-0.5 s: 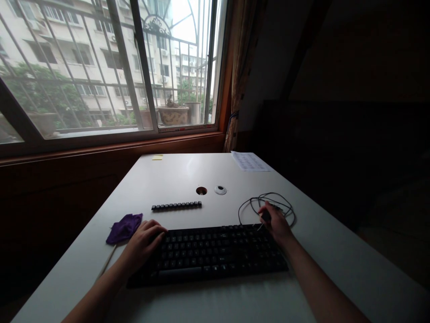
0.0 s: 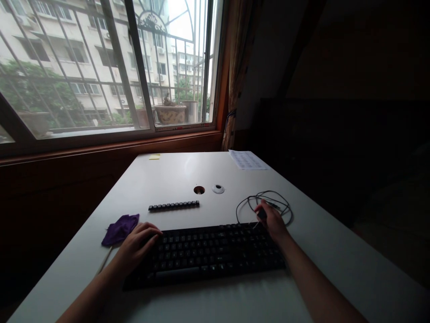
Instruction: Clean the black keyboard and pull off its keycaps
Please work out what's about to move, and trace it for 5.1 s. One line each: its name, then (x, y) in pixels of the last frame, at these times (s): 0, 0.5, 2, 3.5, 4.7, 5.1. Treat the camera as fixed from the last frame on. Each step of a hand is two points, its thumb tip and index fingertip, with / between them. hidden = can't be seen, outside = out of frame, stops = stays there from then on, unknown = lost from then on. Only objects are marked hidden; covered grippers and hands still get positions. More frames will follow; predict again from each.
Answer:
wire keycap puller with black handle: (262, 215) (262, 216) (260, 219) (225, 217) (214, 219) (195, 231)
left hand: (158, 238)/(163, 238) (157, 240)/(161, 240) (157, 244)/(163, 242) (168, 237)/(172, 235) (174, 236)/(179, 234) (176, 235)/(180, 233)
right hand: (263, 201)/(258, 211) (263, 202)/(258, 212) (262, 208)/(257, 217) (218, 217)/(225, 225) (201, 220)/(210, 234) (178, 239)/(188, 243)

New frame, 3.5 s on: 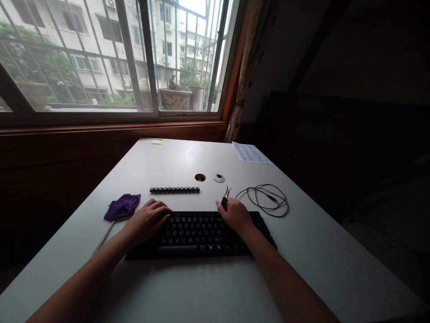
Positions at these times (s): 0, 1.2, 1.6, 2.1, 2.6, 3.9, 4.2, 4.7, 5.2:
wire keycap puller with black handle: (224, 203) (215, 202) (196, 212) (195, 220) (192, 217) (186, 226) (190, 228) (197, 226) (195, 229)
black keycap: hidden hidden (178, 219) (176, 221) (172, 211) (169, 208) (167, 205) (175, 213) (180, 220)
left hand: (169, 216)/(172, 215) (176, 214)/(180, 213) (177, 214)/(181, 213) (177, 216)/(178, 214) (174, 214)/(171, 208) (169, 208)/(165, 204) (167, 205)/(162, 200) (173, 212)/(167, 216) (177, 217)/(175, 222)
right hand: (218, 202)/(223, 211) (203, 202)/(210, 216) (180, 217)/(188, 222) (181, 224)/(184, 221) (194, 219)/(184, 214) (184, 234)/(175, 224) (189, 231)/(180, 224) (191, 217)/(186, 217) (183, 224)/(178, 219)

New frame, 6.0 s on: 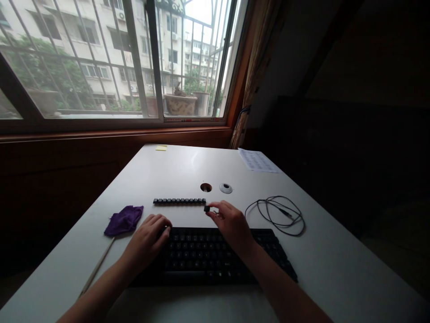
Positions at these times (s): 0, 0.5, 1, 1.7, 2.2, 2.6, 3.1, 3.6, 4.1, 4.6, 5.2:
wire keycap puller with black handle: hidden hidden hidden hidden hidden (231, 192) (250, 219) (248, 221) (248, 221) (252, 221) (247, 222)
black keycap: (207, 209) (210, 201) stops
right hand: (210, 214)/(208, 208) (213, 205)/(211, 201) (211, 203)/(210, 199) (211, 203)/(209, 200) (210, 204)/(208, 198) (226, 190)/(223, 197) (249, 206)/(246, 215) (247, 210)/(245, 219) (248, 212)/(246, 220) (245, 214)/(245, 223) (239, 216)/(241, 224)

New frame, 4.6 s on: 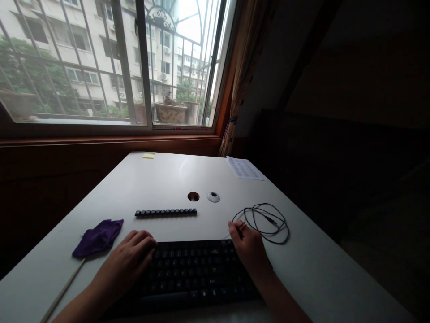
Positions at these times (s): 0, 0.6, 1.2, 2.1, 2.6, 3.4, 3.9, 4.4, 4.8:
black keycap: hidden hidden hidden hidden (227, 234) (225, 237) (219, 241) (212, 229) (212, 225)
left hand: (152, 251)/(156, 250) (152, 251)/(156, 251) (151, 251)/(157, 251) (151, 250)/(157, 250) (152, 250)/(156, 249) (216, 248)/(220, 232) (217, 244)/(217, 237) (215, 235)/(214, 229) (215, 232)/(214, 225)
right hand: (230, 225)/(231, 234) (225, 227)/(227, 235) (222, 230)/(230, 244) (222, 229)/(228, 243) (230, 222)/(236, 240) (229, 223)/(235, 242) (223, 227)/(228, 248) (232, 224)/(224, 227) (233, 224)/(225, 224)

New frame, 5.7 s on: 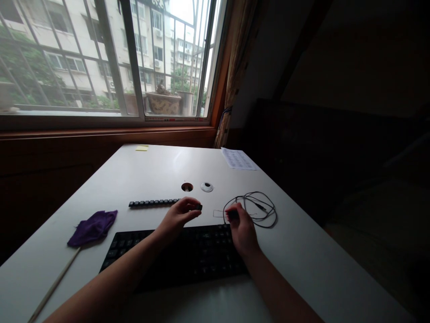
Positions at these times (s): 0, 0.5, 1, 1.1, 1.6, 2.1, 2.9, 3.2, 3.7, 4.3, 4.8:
wire keycap puller with black handle: (232, 215) (230, 223) (225, 225) (226, 224) (213, 201) hidden hidden hidden hidden hidden hidden
black keycap: (200, 207) (205, 215) (207, 219) (209, 217) (201, 203) (195, 200) stops
left hand: (201, 213)/(199, 206) (207, 220)/(205, 214) (206, 224)/(205, 218) (205, 223)/(205, 217) (201, 227)/(203, 230) stops
right hand: (239, 205)/(227, 213) (217, 218)/(213, 213) (212, 223)/(208, 216) (215, 220)/(212, 214) (205, 205)/(204, 202) (198, 202)/(197, 200) (195, 202)/(194, 199) stops

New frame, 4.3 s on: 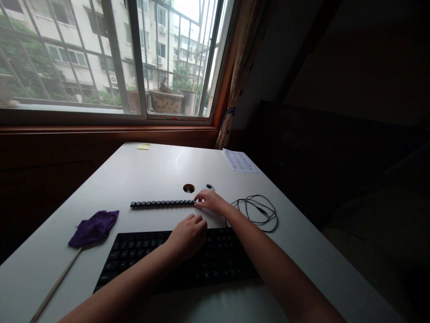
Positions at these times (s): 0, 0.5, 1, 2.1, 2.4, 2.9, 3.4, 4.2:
wire keycap puller with black handle: hidden hidden (223, 197) (229, 220) (229, 221) (230, 222) (231, 221) (228, 223)
left hand: (204, 231)/(204, 233) (203, 231)/(204, 233) (203, 230)/(205, 233) (204, 230)/(206, 233) (206, 236)/(213, 234) stops
right hand: (196, 205)/(194, 201) (196, 205)/(194, 200) (223, 189)/(215, 197) (220, 216)/(225, 223) (219, 216)/(226, 226) (222, 220)/(228, 226) (221, 219)/(229, 228) (220, 220)/(225, 228)

